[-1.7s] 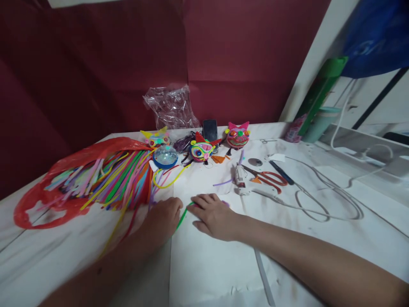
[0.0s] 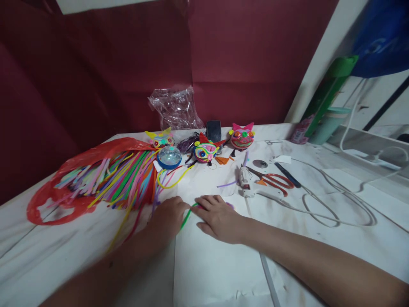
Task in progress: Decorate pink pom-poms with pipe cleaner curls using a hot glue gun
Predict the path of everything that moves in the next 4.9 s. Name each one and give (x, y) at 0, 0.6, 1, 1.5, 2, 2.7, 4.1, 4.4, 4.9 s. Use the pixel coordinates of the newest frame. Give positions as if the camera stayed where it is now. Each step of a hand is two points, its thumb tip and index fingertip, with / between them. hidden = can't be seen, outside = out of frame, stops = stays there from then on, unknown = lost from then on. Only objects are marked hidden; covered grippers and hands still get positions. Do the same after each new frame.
red-handled scissors: (270, 179) (270, 179) (270, 179) (270, 179) (271, 174) (283, 163) (221, 238) stops
green pipe cleaner: (187, 217) (196, 210) (195, 211) (193, 208) (191, 207) (193, 209) (190, 207) stops
left hand: (185, 213)/(189, 217) (190, 227)/(188, 227) (187, 226)/(187, 227) (181, 222)/(189, 226) (180, 212)/(193, 214) (183, 218)/(192, 220) (180, 215)/(182, 218) stops
right hand: (200, 227)/(193, 212) (200, 231)/(193, 216) (200, 230)/(192, 217) (265, 144)/(266, 160) (272, 177)/(279, 178) (280, 166)/(283, 162) (210, 228)/(211, 241) (208, 228)/(209, 238) (207, 231)/(209, 237)

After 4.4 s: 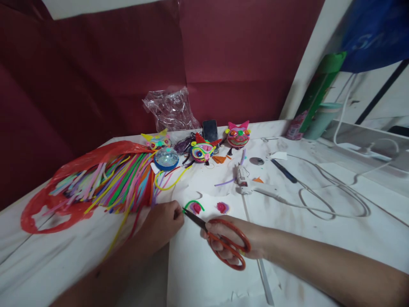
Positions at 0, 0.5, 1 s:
right hand: (204, 227)/(205, 237) (203, 230)/(205, 236) (202, 237)/(210, 239)

